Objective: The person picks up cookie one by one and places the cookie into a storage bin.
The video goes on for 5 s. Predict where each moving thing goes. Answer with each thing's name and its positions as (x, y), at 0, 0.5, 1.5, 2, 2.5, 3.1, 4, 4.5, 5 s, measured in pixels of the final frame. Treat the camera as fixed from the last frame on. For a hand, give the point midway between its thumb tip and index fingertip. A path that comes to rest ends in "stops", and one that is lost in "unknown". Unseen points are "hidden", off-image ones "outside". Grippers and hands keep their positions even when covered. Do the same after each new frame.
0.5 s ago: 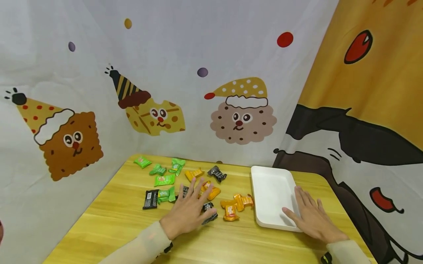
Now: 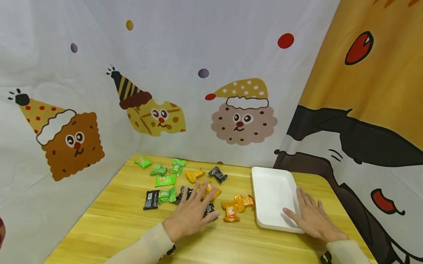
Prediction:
orange wrapped cookie: (230, 211) (230, 211) (230, 211) (230, 211) (230, 211) (236, 218) (236, 219) (237, 214) (249, 205)
left hand: (220, 200) (223, 201) (232, 208) (237, 213) (238, 218) (238, 220) (237, 222) (238, 218) (249, 209)

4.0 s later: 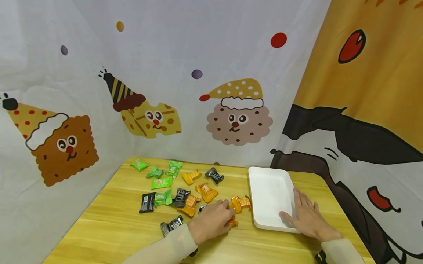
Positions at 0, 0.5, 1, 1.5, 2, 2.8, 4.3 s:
orange wrapped cookie: (232, 221) (234, 216) (245, 206) (258, 197) (268, 192) (287, 210) (281, 203)
left hand: (233, 223) (235, 219) (246, 210) (259, 201) (271, 196) (290, 209) (248, 200)

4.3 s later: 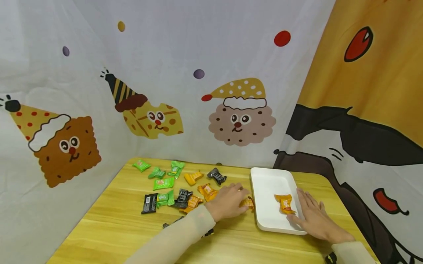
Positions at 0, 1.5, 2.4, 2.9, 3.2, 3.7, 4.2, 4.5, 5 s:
orange wrapped cookie: (249, 203) (250, 204) (247, 205) (248, 202) (249, 198) (257, 193) (268, 193) (275, 192) (280, 192)
left hand: (250, 201) (252, 205) (249, 205) (249, 202) (250, 198) (257, 192) (270, 191) (277, 191) (282, 191)

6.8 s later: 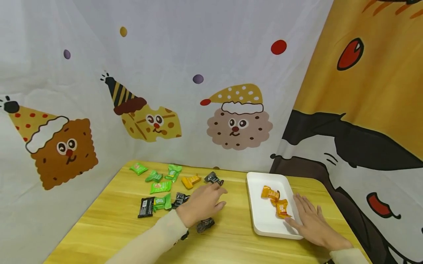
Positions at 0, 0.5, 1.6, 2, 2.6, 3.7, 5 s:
black wrapped cookie: (171, 230) (171, 230) (177, 230) (173, 232) (175, 231) (191, 221) (232, 212)
left hand: (228, 198) (199, 211) (181, 232) (180, 234) (181, 233) (197, 221) (238, 211)

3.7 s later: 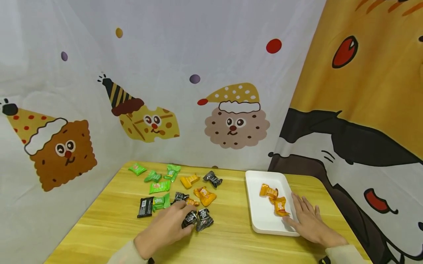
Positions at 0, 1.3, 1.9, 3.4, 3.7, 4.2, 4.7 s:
black wrapped cookie: (189, 219) (230, 211) (256, 211) (276, 223) (271, 221) stops
left hand: (196, 220) (236, 210) (260, 211) (280, 221) (266, 216) (238, 212) (213, 215)

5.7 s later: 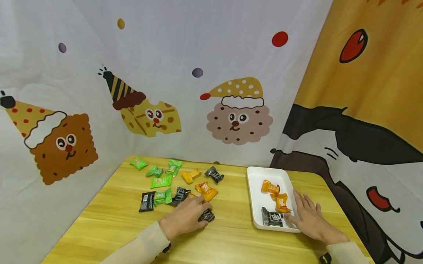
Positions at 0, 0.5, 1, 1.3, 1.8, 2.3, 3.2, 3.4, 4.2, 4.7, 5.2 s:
black wrapped cookie: (207, 216) (208, 216) (209, 216) (210, 215) (212, 213) (219, 211) (235, 207) (237, 207) (248, 204) (255, 203) (261, 202)
left hand: (211, 218) (211, 218) (212, 217) (213, 216) (215, 214) (223, 211) (237, 207) (240, 206) (250, 204) (256, 202) (261, 199)

